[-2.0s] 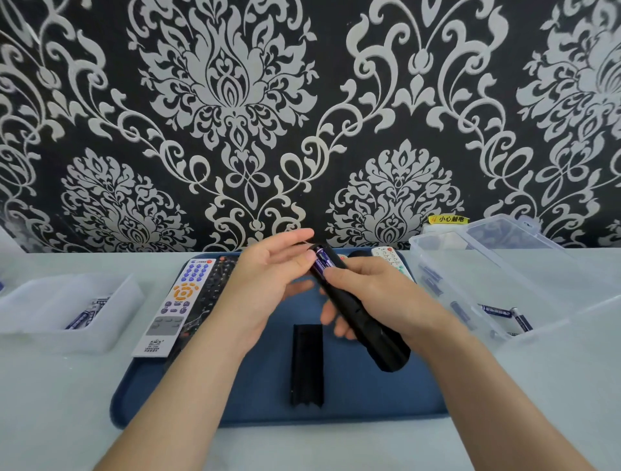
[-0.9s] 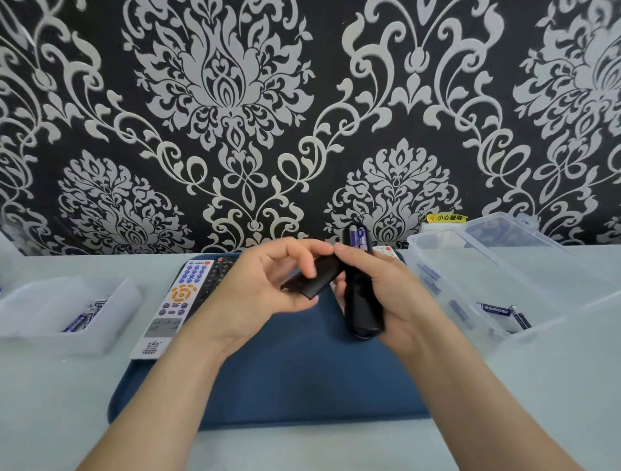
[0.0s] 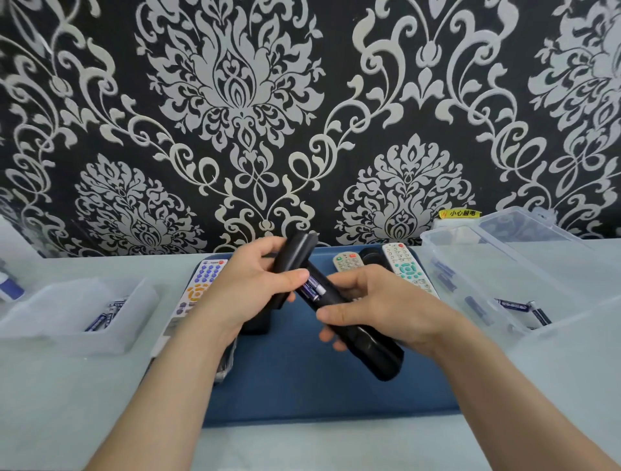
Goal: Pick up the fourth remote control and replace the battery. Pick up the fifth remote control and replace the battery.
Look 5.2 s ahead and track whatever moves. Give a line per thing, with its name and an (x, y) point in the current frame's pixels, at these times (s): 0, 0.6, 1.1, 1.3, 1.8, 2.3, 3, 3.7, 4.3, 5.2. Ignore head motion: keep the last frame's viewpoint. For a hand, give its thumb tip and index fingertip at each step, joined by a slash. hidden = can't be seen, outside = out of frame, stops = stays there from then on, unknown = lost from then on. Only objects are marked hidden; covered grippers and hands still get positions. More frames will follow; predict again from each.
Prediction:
slim black remote with round pad: (347, 322) (346, 267) (359, 262) (365, 259) (361, 260) (379, 263) (378, 278) (306, 293) (290, 283) (285, 264)
long black battery cover: (289, 264) (317, 287) (338, 276) (346, 273) (348, 275) hidden hidden hidden hidden hidden
grey remote with black back and orange sticker: (349, 264) (349, 264) (349, 264) (349, 264) (349, 264) (349, 264) (349, 264) (349, 264) (348, 281) (340, 253)
left hand: (306, 274)/(307, 252) (324, 306)/(341, 278) (343, 284)/(342, 251) (350, 279)/(348, 237) (357, 275)/(361, 234) (364, 317)/(379, 246) (364, 325)/(380, 262) (301, 286)/(314, 260) (307, 300)/(299, 267) (339, 257)/(353, 243)
right hand: (316, 317)/(307, 305) (374, 226)/(377, 241) (376, 226)/(379, 236) (380, 222)/(379, 226) (376, 216)/(360, 230) (408, 211)/(406, 219) (387, 222)/(380, 226) (340, 296)/(354, 263) (343, 298)/(360, 291) (342, 257)/(321, 247)

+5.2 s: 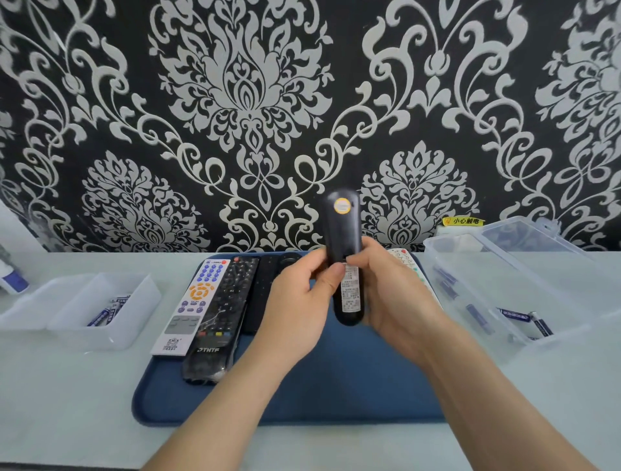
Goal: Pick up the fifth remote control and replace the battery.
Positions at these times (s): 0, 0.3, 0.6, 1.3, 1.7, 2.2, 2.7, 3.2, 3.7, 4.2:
grey remote with black back and orange sticker: (344, 257) (353, 257) (361, 263) (384, 250) (385, 252) (374, 263) (391, 271) (384, 280) (386, 277) (392, 273)
battery cover with white label: (350, 288) (353, 289) (358, 295) (311, 280) (334, 360) stops
purple AAA battery: hidden hidden hidden (369, 268) (370, 269) (358, 278) (357, 286) (340, 276) (324, 266) hidden
purple AAA battery: hidden hidden hidden (379, 272) (380, 272) (368, 280) (366, 286) (365, 273) (364, 259) (363, 244)
left hand: (342, 261)/(357, 247) (349, 264)/(357, 247) (360, 273)/(359, 246) (318, 266)/(329, 249) (337, 313)/(348, 311) (354, 294)/(354, 274) (357, 298)/(358, 276) (362, 291)/(362, 274) (318, 256)/(334, 228) (361, 265)/(361, 271)
right hand: (345, 261)/(325, 250) (353, 261)/(325, 254) (360, 271)/(328, 264) (379, 238)/(363, 248) (378, 245)/(361, 250) (369, 229)/(345, 258) (364, 225)/(337, 258) (361, 230)/(345, 278) (353, 274)/(326, 269) (367, 241)/(361, 242)

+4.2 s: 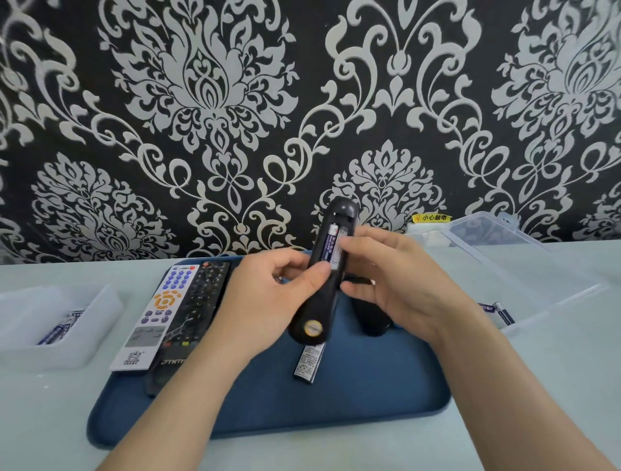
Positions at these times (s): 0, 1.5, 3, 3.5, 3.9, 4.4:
grey remote with black back and orange sticker: (326, 272) (333, 268) (181, 293) (213, 282) (367, 273) (562, 278)
purple AAA battery: (330, 244) (337, 262) (130, 276) hidden hidden hidden
left hand: (329, 265)/(329, 271) (338, 273)/(328, 229) (124, 251)/(134, 230) (122, 249)/(150, 244) (326, 249)/(343, 244) (482, 292)/(483, 281)
right hand: (334, 240)/(328, 241) (341, 267)/(314, 247) (146, 270)/(139, 269) (197, 264)/(175, 278) (347, 245)/(334, 244) (532, 254)/(537, 265)

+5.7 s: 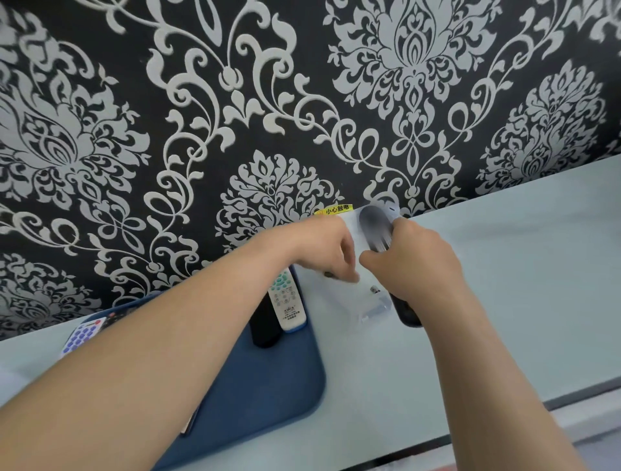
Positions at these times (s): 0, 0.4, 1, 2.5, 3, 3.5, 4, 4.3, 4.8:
grey remote with black back and orange sticker: (390, 265) (330, 241) (219, 302) (167, 315) (177, 310) (164, 322) (165, 339) (179, 325) (180, 318)
purple AAA battery: hidden (287, 227) (185, 277) (128, 294) (144, 302) (137, 293) (148, 306) (157, 292) (160, 286)
purple AAA battery: hidden (277, 239) (163, 318) (103, 311) (117, 322) (86, 307) (106, 309) (124, 310) (118, 300)
left hand: (359, 279)/(354, 273) (279, 212)/(303, 221) (178, 298)/(186, 270) (153, 289)/(142, 279) (167, 305)/(160, 281) (162, 303)/(114, 249) (149, 293)/(140, 266) (128, 297)/(140, 267) (116, 278)/(126, 274)
right hand: (367, 249)/(388, 243) (295, 234)/(301, 211) (184, 282)/(183, 289) (148, 332)/(132, 293) (156, 331)/(151, 289) (149, 337)/(129, 303) (146, 308)/(127, 315) (165, 296)/(139, 298) (169, 300)/(142, 291)

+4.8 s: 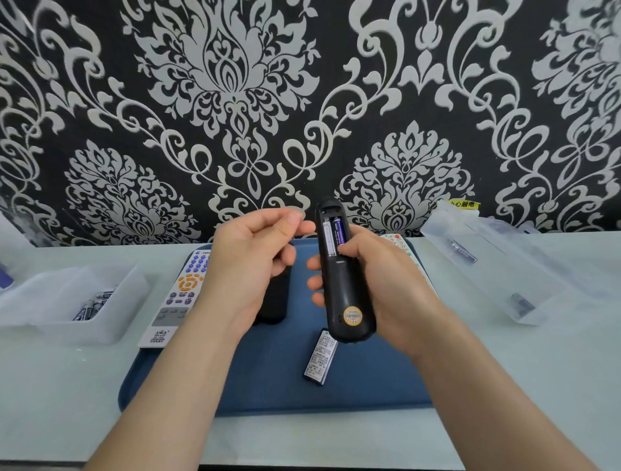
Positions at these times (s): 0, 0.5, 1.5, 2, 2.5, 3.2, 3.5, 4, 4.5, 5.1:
grey remote with black back and orange sticker: (343, 271) (341, 272) (347, 273) (336, 270) (374, 291) (364, 272) (366, 267) (359, 270) (354, 253) (361, 253)
battery cover with white label: (321, 356) (321, 356) (321, 356) (321, 356) (321, 355) (315, 264) (319, 269) (309, 254) (291, 232) (329, 268)
purple AAA battery: (340, 234) (333, 238) (338, 234) (323, 241) (352, 260) (342, 263) (346, 260) (334, 266) (327, 242) (349, 265)
purple AAA battery: (294, 237) (306, 224) (329, 240) (315, 246) (345, 265) (336, 272) (343, 268) (332, 276) (324, 252) (357, 271)
left hand: (294, 215)/(303, 213) (305, 224)/(305, 194) (330, 240)/(328, 220) (321, 230)/(322, 227) (343, 359)/(320, 322) (314, 262)/(337, 244) (314, 267)/(346, 243) (309, 251)/(317, 218) (293, 228)/(294, 196) (330, 260)/(330, 231)
right hand: (336, 250)/(309, 234) (334, 261)/(306, 238) (339, 253)/(315, 247) (320, 250)/(298, 232) (350, 280)/(334, 261) (360, 276)/(354, 254) (362, 276)/(364, 250) (366, 276)/(366, 245) (365, 250)/(361, 232) (370, 207)/(370, 215)

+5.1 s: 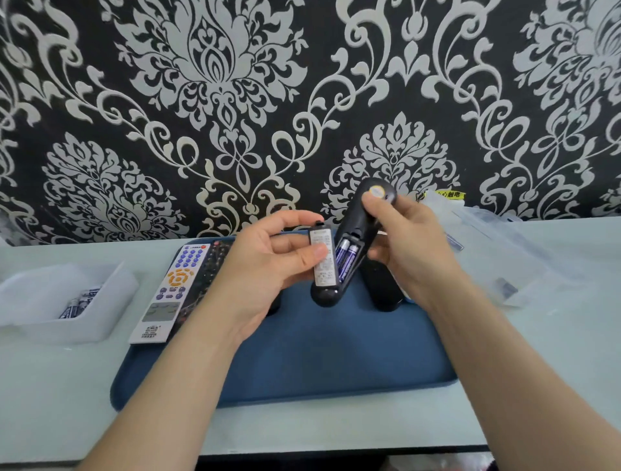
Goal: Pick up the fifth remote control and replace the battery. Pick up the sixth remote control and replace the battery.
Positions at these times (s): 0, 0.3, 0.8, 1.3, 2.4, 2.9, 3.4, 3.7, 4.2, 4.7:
grey remote with black back and orange sticker: (353, 242) (347, 255) (351, 257) (350, 253) (274, 253) (267, 274) (296, 264) (302, 253) stops
battery cover with white label: (323, 256) (331, 268) (336, 273) (333, 275) hidden hidden hidden hidden hidden hidden
slim plain black remote: (381, 285) (381, 285) (381, 285) (381, 285) (381, 285) (381, 285) (346, 251) (339, 262) (323, 324) (356, 273)
left hand: (323, 249)/(323, 220) (335, 262)/(337, 229) (338, 270)/(347, 237) (335, 278)/(345, 230) (298, 276)/(290, 234) (311, 307)/(309, 269) (317, 300)/(306, 249) (335, 291)/(311, 236) (345, 282)/(337, 269) (352, 280)/(354, 266)
right hand: (361, 196)/(361, 204) (352, 200)/(356, 214) (349, 204)/(353, 219) (350, 204)/(355, 218) (293, 259)/(301, 234) (316, 262)/(316, 243) (350, 287)/(349, 263) (346, 279)/(343, 266) (344, 287)/(339, 279) (346, 266)/(335, 284)

